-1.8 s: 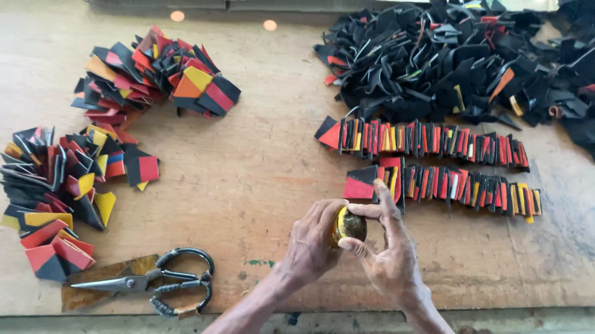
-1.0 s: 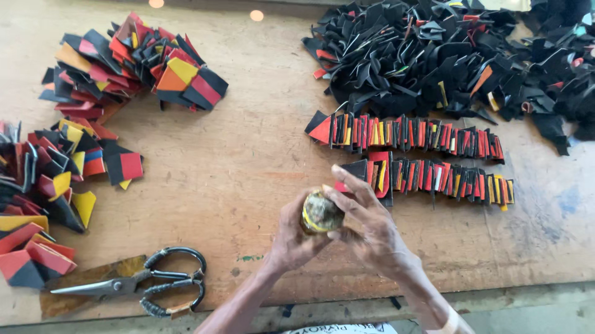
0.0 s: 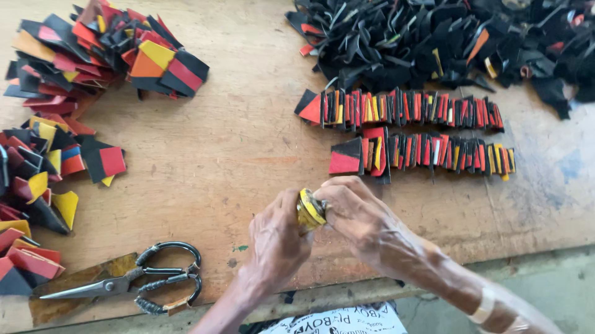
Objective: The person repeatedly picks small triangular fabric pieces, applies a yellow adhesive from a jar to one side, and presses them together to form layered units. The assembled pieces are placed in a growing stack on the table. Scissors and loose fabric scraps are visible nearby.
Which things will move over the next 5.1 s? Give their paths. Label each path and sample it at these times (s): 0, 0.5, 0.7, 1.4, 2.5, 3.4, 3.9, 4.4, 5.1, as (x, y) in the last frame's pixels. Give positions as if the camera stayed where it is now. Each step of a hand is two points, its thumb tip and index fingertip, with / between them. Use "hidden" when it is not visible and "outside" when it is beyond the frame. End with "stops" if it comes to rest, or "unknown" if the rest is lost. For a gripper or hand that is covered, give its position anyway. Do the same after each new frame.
yellow glue jar: (310, 211) (303, 230) (299, 230) (309, 225) (309, 187) (329, 206) (293, 116) (314, 52) (295, 46)
left hand: (303, 225)/(303, 194) (305, 245)/(310, 211) (310, 244)/(309, 207) (310, 236)/(313, 201) (319, 196)/(305, 168) (320, 216)/(326, 184) (313, 129)/(288, 102) (309, 75)/(283, 35) (296, 71)/(277, 49)
right hand: (334, 221)/(323, 213) (322, 238)/(318, 230) (320, 233)/(317, 227) (327, 222)/(324, 220) (313, 205)/(324, 191) (327, 250)/(335, 206) (383, 259)/(379, 223) (390, 87)/(396, 69) (399, 87)/(394, 72)

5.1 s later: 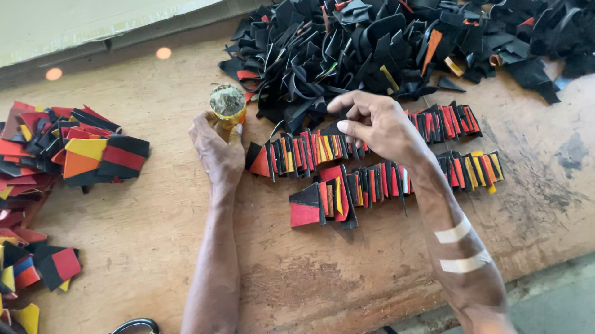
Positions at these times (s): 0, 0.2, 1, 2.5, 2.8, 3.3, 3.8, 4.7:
yellow glue jar: (227, 108) (230, 105) (234, 119) stops
black triangular scrap: (340, 113) (348, 160) (363, 284) stops
red and black fabric piece: hidden hidden hidden (481, 112) (488, 115) (512, 123) (445, 176) (317, 222)
black fabric strip: hidden hidden hidden hidden hidden hidden (449, 193) (350, 240)
left hand: (240, 126)/(213, 113) (243, 127)/(217, 113) (316, 192)/(312, 174) (460, 146)/(470, 108) (487, 138)/(500, 102) (476, 133)/(488, 118) (446, 176)/(458, 162) (306, 224)/(299, 217)
right hand: (342, 126)/(333, 111) (358, 174)/(350, 154) (372, 260)/(373, 249) (486, 120)/(492, 105) (492, 125)/(502, 101) (531, 130)/(541, 111) (462, 205)/(462, 197) (351, 252)/(351, 231)

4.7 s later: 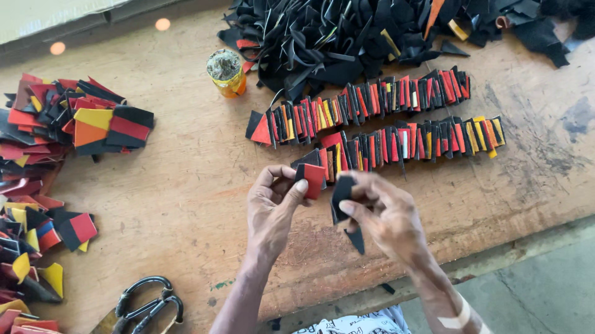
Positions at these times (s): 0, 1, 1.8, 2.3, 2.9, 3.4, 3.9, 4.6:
red and black fabric piece: (311, 180) (285, 200) (283, 198) (282, 197) (281, 197) (280, 197) (279, 197) (285, 198)
black fabric strip: (342, 197) (308, 192) (303, 192) (302, 191) (294, 191) (297, 192) (297, 191) (302, 196)
left hand: (300, 182)/(293, 176) (287, 205)/(287, 190) (287, 204)/(287, 190) (289, 206)/(286, 190) (294, 210)/(286, 187) (292, 209)/(278, 182) (289, 206)/(282, 183) (289, 206)/(287, 190)
right hand: (344, 208)/(344, 188) (307, 216)/(310, 186) (305, 216)/(305, 185) (303, 216)/(303, 185) (297, 215)/(294, 186) (297, 211)/(297, 186) (298, 207)/(298, 185) (302, 205)/(308, 175)

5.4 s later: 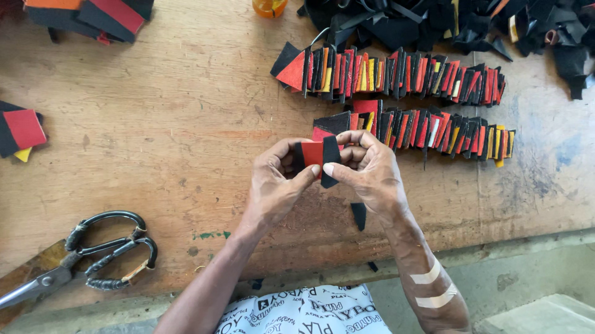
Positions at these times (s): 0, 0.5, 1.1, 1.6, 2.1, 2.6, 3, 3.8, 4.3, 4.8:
red and black fabric piece: (310, 157) (314, 163) (315, 174) (314, 175) (316, 178) (315, 169) (352, 177) (346, 193) (313, 199) (316, 196)
black fabric strip: (331, 160) (334, 167) (336, 176) (334, 177) (338, 178) (336, 164) (368, 174) (358, 177) (327, 181) (331, 180)
left hand: (320, 169)/(316, 146) (317, 164)/(316, 145) (318, 164)/(317, 148) (318, 164)/(319, 152) (317, 167)/(320, 156) (316, 166)/(316, 148) (274, 168)/(259, 137) (278, 170)/(268, 154) (311, 172)/(304, 155) (302, 165)/(303, 161)
right hand: (328, 167)/(337, 139) (333, 167)/(334, 141) (332, 166)/(335, 141) (330, 166)/(333, 142) (334, 161)/(334, 139) (331, 186)/(334, 158) (360, 198)/(366, 173) (375, 195)/(366, 186) (341, 198)/(337, 183) (341, 199)/(338, 185)

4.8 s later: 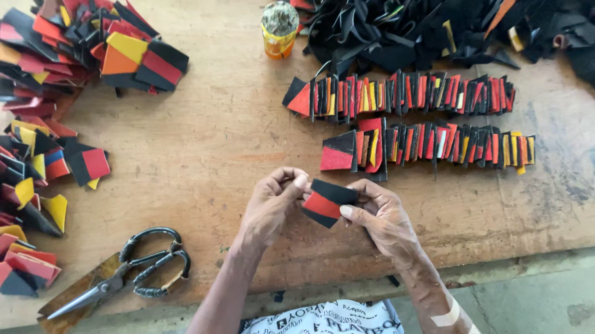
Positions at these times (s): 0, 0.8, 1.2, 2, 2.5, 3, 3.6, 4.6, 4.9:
red and black fabric piece: (322, 208) (254, 89) (238, 89) (215, 86) (201, 84) stops
black fabric strip: (335, 192) (269, 80) (253, 76) (224, 71) (208, 68) stops
small red and black fabric piece: hidden hidden hidden hidden (538, 93) (526, 99) outside (331, 148) (325, 161)
small black fabric piece: hidden hidden hidden hidden hidden hidden outside (375, 172) (355, 168)
left hand: (304, 179)/(308, 177) (246, 78)/(214, 43) (258, 97)/(226, 57) (269, 55)/(259, 37) (532, 112)/(565, 82) (526, 110)/(550, 83) (550, 98)/(571, 84) (327, 152)/(326, 141) (330, 166)/(324, 147)
right hand: (343, 209)/(341, 197) (485, 141)/(488, 129) (435, 151)/(438, 137) (430, 160)/(436, 142) (541, 101)/(560, 94) (530, 105)/(538, 95) outside (380, 179)/(378, 164) (359, 172)/(361, 157)

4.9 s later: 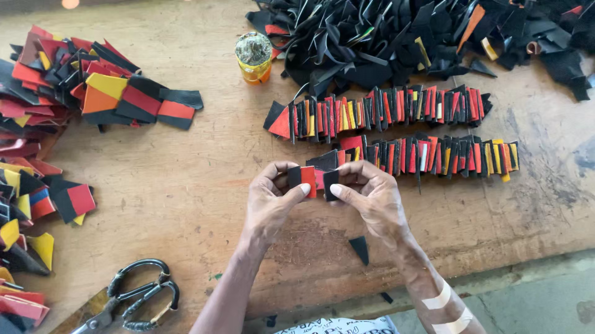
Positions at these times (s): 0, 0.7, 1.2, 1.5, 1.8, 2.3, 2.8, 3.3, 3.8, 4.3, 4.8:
small red and black fabric piece: (302, 180) (301, 186) (303, 188) (304, 189) (306, 197) (307, 198) (303, 189) (305, 189) (302, 182) (299, 184) (301, 188)
small black fabric piece: (331, 185) (323, 185) (323, 187) (324, 188) (324, 196) (324, 197) (321, 186) (323, 186) (320, 178) (318, 182) (317, 183)
left hand: (307, 185)/(300, 167) (307, 186)/(304, 171) (308, 187)/(305, 173) (308, 190)/(307, 176) (309, 188)/(310, 180) (309, 190)/(311, 183) (308, 192)/(308, 171) (310, 191)/(307, 166) (310, 193)/(304, 165) (308, 190)/(303, 169) (307, 190)/(307, 180)
right hand: (335, 188)/(336, 174) (325, 186)/(324, 171) (324, 186)/(324, 172) (324, 187)/(324, 175) (325, 186)/(322, 181) (321, 186)/(320, 183) (325, 191)/(323, 176) (324, 191)/(324, 178) (325, 190)/(325, 180) (321, 189)/(318, 181) (315, 189)/(314, 186)

